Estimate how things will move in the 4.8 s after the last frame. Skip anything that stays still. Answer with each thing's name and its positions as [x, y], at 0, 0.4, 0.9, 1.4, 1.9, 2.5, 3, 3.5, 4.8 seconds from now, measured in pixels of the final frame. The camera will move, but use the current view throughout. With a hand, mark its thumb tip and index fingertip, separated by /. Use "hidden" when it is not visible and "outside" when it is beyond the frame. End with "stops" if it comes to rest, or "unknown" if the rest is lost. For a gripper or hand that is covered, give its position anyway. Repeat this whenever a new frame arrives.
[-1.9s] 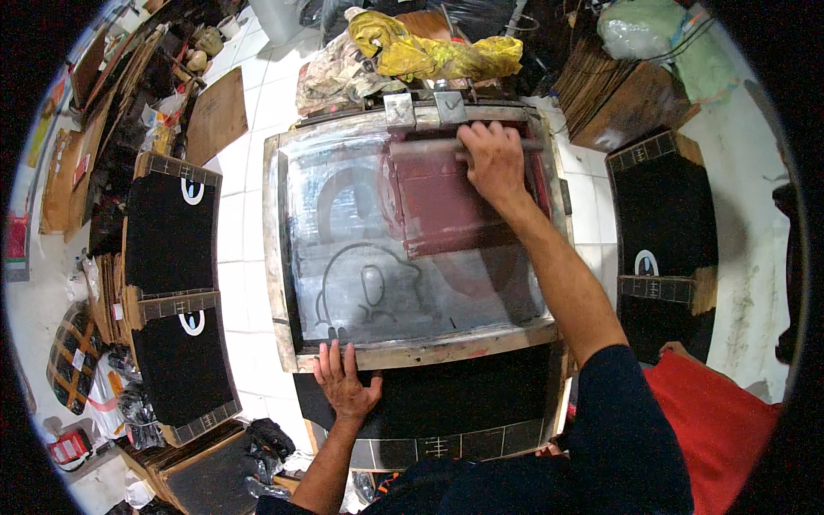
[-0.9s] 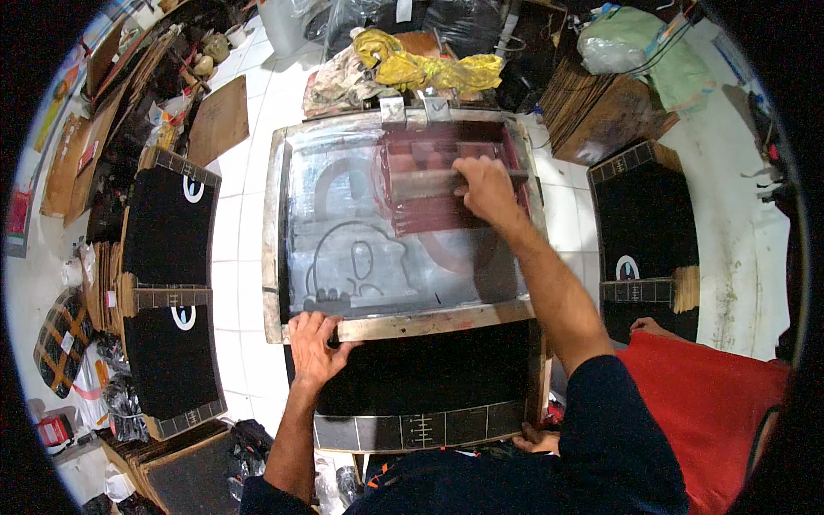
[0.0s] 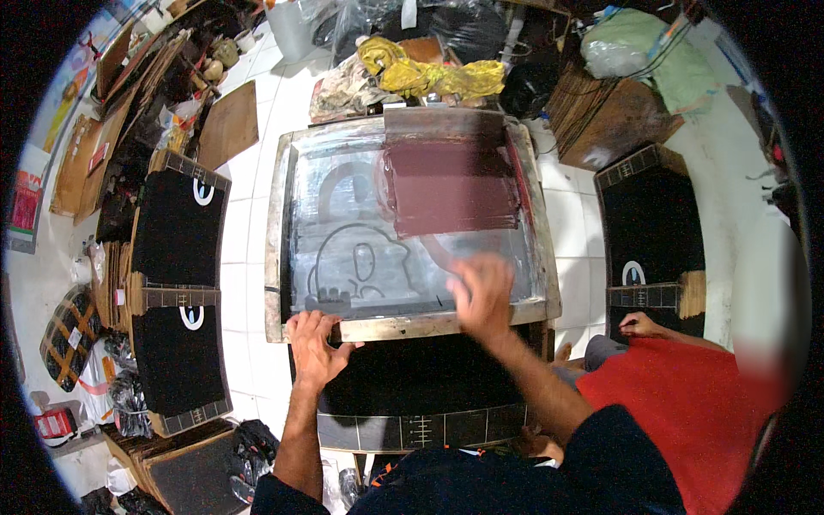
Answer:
wooden screen-printing frame: [409, 221] [370, 160] [382, 40] [396, 34] [370, 29] [371, 39] [368, 37] [365, 32] outside
board with black eye-print fabric: hidden hidden hidden [357, 370] [225, 364] [226, 336] [415, 292] [419, 294] [425, 278]
left hand: [355, 342]/[338, 321] [239, 275]/[198, 261] [376, 429]/[375, 424] [362, 438]/[362, 435] [191, 445]/[191, 447] [183, 467]/[197, 478] [304, 377]/[302, 391] [318, 384]/[305, 398] [455, 178]/[429, 134]
right hand: [450, 274]/[453, 252] [479, 109]/[501, 109] outside outside outside outside outside outside outside

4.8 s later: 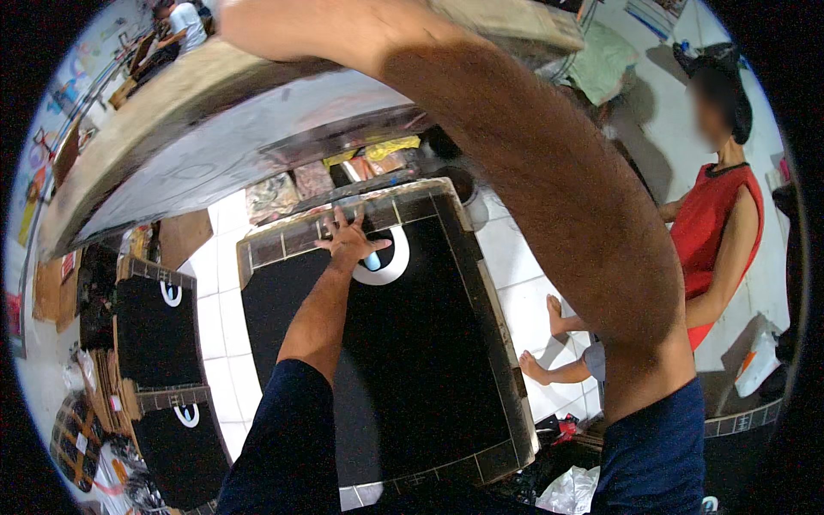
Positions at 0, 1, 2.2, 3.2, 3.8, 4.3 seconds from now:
wooden screen-printing frame: [277, 129] [321, 280] [360, 309] [357, 306] [355, 308] [362, 307]
squeegee: hidden [339, 187] [382, 246] [392, 290] [377, 239] [363, 208]
board with black eye-print fabric: [386, 348] [388, 422] stops
left hand: [391, 249]/[359, 210] [273, 383]/[267, 346] [351, 426]/[318, 406] [337, 422]/[320, 403] [330, 427]/[318, 409] [331, 427]/[313, 410]
right hand: outside/[286, 28] [336, 284]/[344, 245] [388, 253]/[377, 234] [403, 291]/[393, 282] [386, 246]/[373, 225] [405, 346]/[407, 323]

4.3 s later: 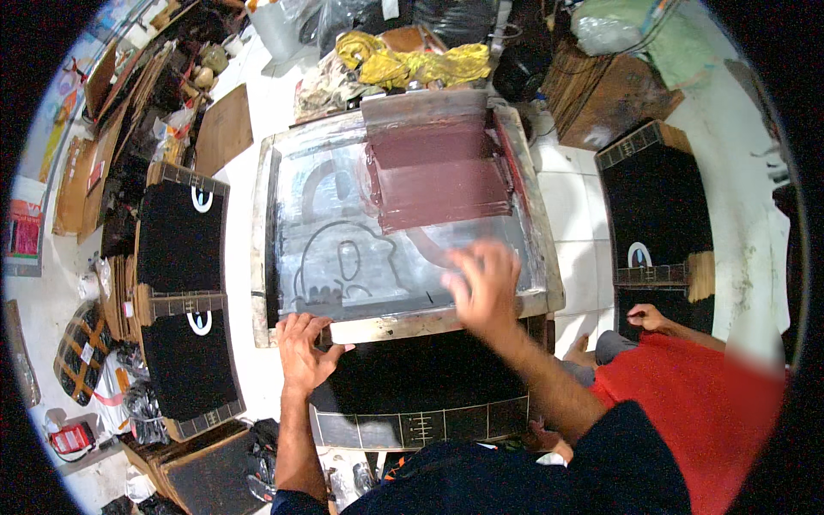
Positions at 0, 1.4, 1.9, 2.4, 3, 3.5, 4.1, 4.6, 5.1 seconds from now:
wooden screen-printing frame: [404, 219] [336, 18] [335, 15] [333, 32] [321, 44] [326, 25] [319, 15] [334, 22] outside
board with black eye-print fabric: hidden [297, 365] [145, 402] [272, 329] [415, 297] [414, 288] [417, 277] [410, 280] [418, 269]
left hand: [344, 347]/[328, 325] [271, 417]/[270, 420] outside [233, 455]/[243, 457] [316, 385]/[308, 388] [313, 370]/[300, 376] [316, 366]/[298, 373] [389, 225]/[354, 204] [448, 154]/[413, 124]
right hand: [445, 269]/[453, 243] outside outside outside outside outside outside outside unknown

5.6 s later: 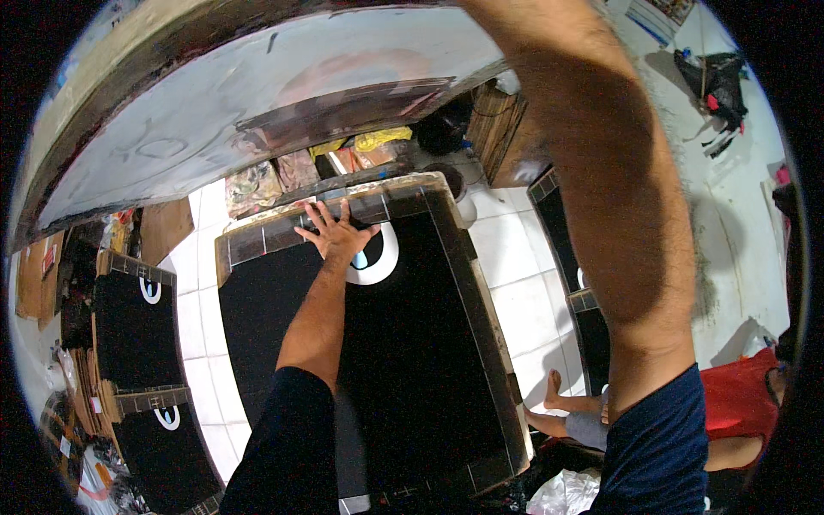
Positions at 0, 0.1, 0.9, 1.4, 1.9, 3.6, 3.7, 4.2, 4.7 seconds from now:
wooden screen-printing frame: [270, 103] [274, 109] [311, 274] [342, 308] [341, 305] [339, 309] [343, 308] [342, 301] [342, 301]
squeegee: hidden hidden [312, 227] [312, 227] [322, 225] [333, 233] [339, 253] [365, 253] [375, 266]
board with black eye-print fabric: [371, 348] [374, 350] [375, 436] stops
left hand: [379, 228]/[342, 202] [375, 226]/[338, 195] [317, 400]/[308, 350] [320, 431]/[295, 426] [342, 431]/[307, 407] [341, 438]/[308, 414] [339, 437]/[307, 413] stops
right hand: outside outside [353, 228]/[369, 181] [381, 264]/[378, 235] [355, 221]/[351, 200] [341, 243]/[329, 224] [348, 265]/[331, 248] [371, 259]/[360, 253] [383, 267]/[375, 253]

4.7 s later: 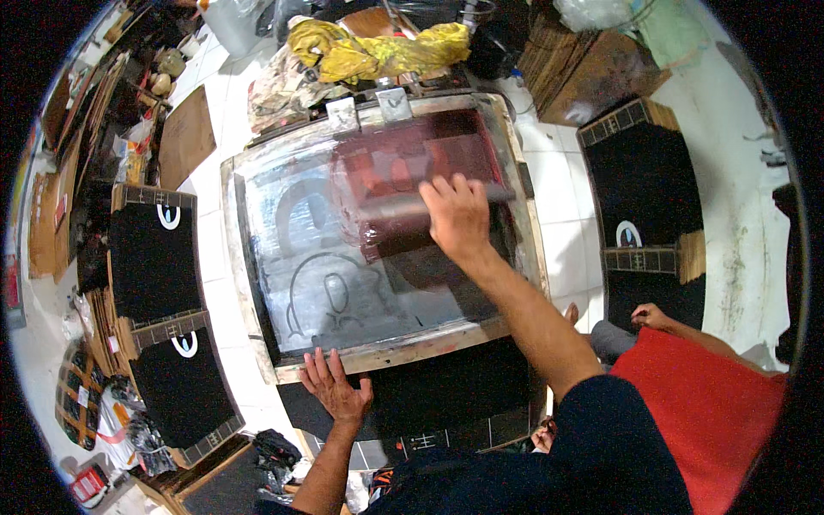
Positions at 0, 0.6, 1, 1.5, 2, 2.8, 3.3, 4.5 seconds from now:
wooden screen-printing frame: [381, 232] [379, 237] [376, 239] [377, 240] [376, 243] [379, 251] [357, 135] [382, 244]
squeegee: [435, 205] [417, 198] [407, 142] [432, 231] [436, 186] [404, 122] stops
left hand: [360, 371]/[331, 350] [367, 373]/[338, 350] [367, 374]/[338, 350] [367, 367]/[340, 345] [348, 377]/[340, 357] [351, 382]/[340, 358] [265, 446]/[211, 450] [276, 360]/[301, 348]
right hand: [431, 199]/[424, 183] [438, 205]/[424, 183] [419, 147]/[412, 131] [445, 236]/[434, 214] [445, 193]/[433, 171] [439, 243]/[453, 211] [520, 123]/[554, 118] [557, 323]/[561, 315]

